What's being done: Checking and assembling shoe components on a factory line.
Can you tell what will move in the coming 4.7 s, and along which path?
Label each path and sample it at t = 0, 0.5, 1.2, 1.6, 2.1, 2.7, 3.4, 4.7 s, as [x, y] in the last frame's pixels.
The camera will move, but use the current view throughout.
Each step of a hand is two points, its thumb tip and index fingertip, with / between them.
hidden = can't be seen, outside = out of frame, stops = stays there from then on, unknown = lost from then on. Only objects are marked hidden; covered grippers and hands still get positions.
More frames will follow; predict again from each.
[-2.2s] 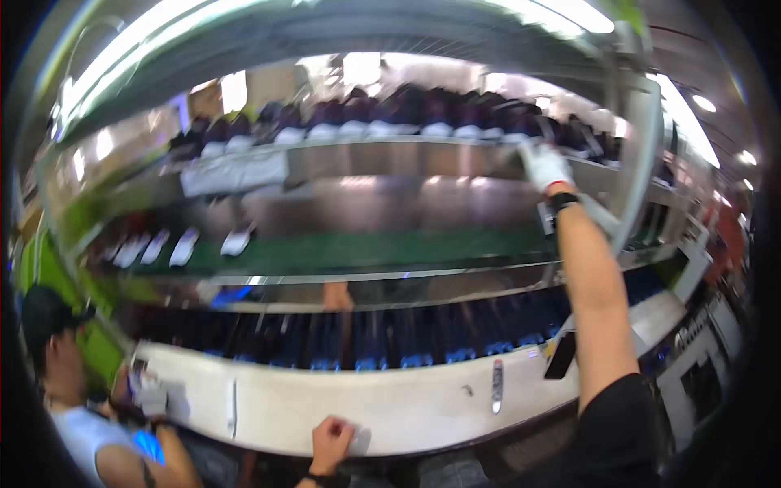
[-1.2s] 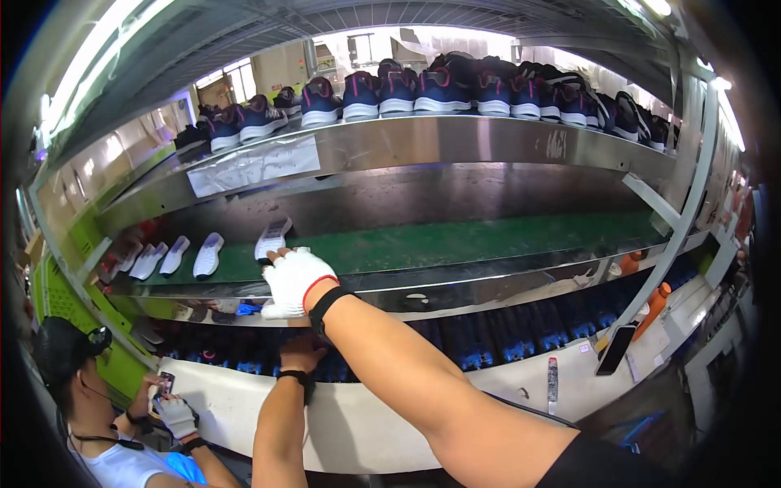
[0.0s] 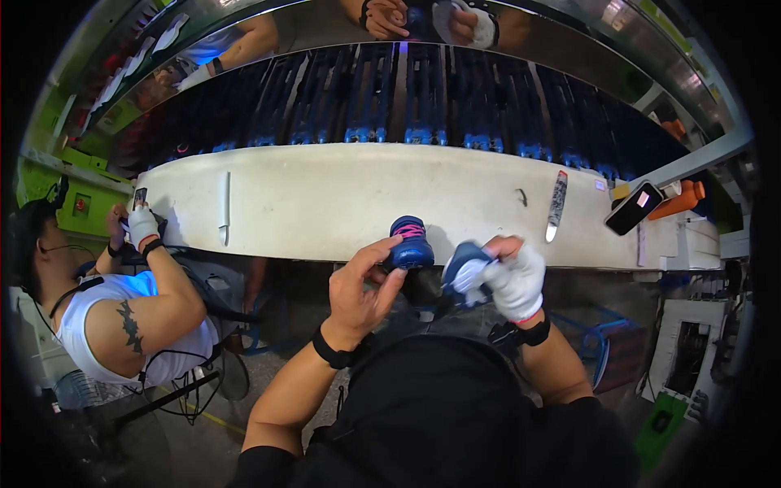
white shoe sole: [467, 270] [418, 275] [402, 271] [384, 280] [379, 279] [436, 270] [408, 279] [433, 207]
navy shoe upper with pink laces: [410, 243] [411, 245] [401, 248] [375, 260] [367, 264] [434, 251] [419, 254] [425, 204]
left hand: [399, 271]/[395, 261] [417, 286]/[393, 275] [402, 280]/[374, 274] [394, 306]/[373, 232] [378, 296]/[361, 244] [428, 283]/[423, 265] [385, 276]/[394, 242] [428, 238]/[403, 198]
right hand: [480, 269]/[485, 253] [422, 291]/[441, 270] [408, 281]/[435, 267] [391, 295]/[401, 276] [388, 288]/[401, 268] [428, 304]/[443, 243] [446, 283]/[452, 250] [448, 194]/[440, 175]

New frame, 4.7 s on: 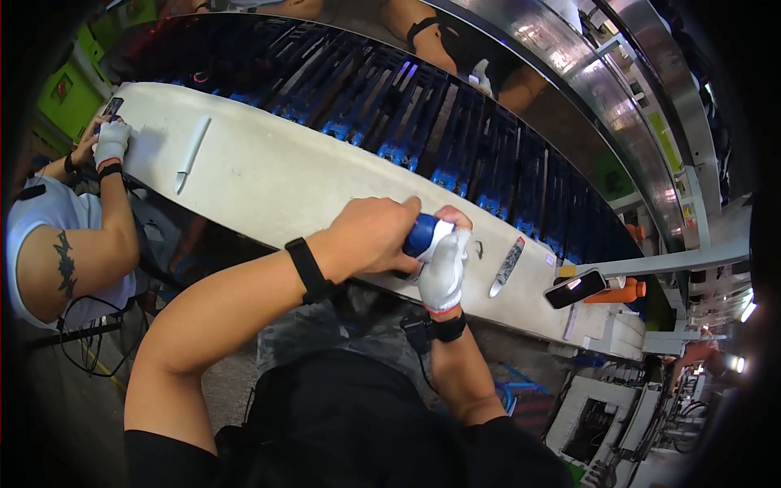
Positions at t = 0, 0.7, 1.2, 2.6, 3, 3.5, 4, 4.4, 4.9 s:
white shoe sole: [437, 242] [414, 298] [354, 294] hidden hidden hidden hidden hidden hidden
navy shoe upper with pink laces: [420, 234] [408, 275] [335, 271] hidden hidden hidden hidden hidden hidden
white shoe sole: hidden hidden hidden outside outside outside [371, 35] [415, 255] [334, 301]
navy shoe upper with pink laces: hidden hidden hidden hidden hidden hidden [300, 224] [343, 252] [339, 262]
left hand: [410, 266]/[400, 222] [377, 301]/[415, 237] [334, 297]/[319, 243] [298, 204]/[299, 213] [286, 102]/[279, 83] [317, 105]/[315, 93] [311, 227]/[329, 201] [332, 278]/[346, 252] [326, 302]/[312, 286]
right hand: [449, 235]/[440, 214] [398, 306]/[434, 246] [348, 307]/[366, 267] outside outside outside [391, 121]/[418, 114] [420, 264]/[427, 255] [339, 313]/[359, 299]

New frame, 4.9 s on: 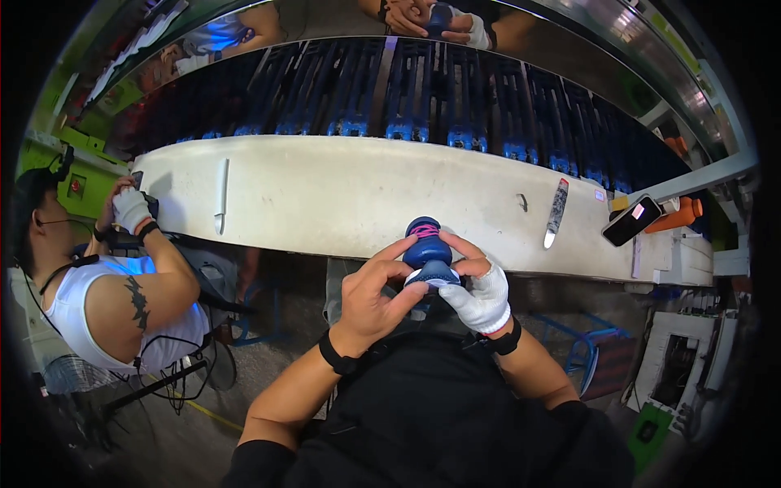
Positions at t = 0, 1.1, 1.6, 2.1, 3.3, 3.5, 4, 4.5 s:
white shoe sole: [432, 277] [420, 277] [395, 279] [414, 282] [426, 292] [424, 290] [397, 215] [410, 196]
navy shoe upper with pink laces: [426, 244] [412, 251] [383, 260] [405, 258] [435, 264] [426, 262] [384, 218] [404, 196]
left hand: [422, 281]/[407, 270] [398, 295]/[408, 251] [386, 303]/[374, 238] [397, 289]/[392, 237] [426, 305]/[413, 277] [396, 280]/[400, 246] [392, 249]/[382, 200] [412, 230]/[390, 185]
right hand: [435, 289]/[450, 272] [408, 289]/[431, 278] [404, 290]/[419, 275] [418, 286]/[438, 234] [427, 311]/[443, 281] [485, 272]/[473, 256] [379, 225]/[380, 171] [423, 173]/[410, 164]

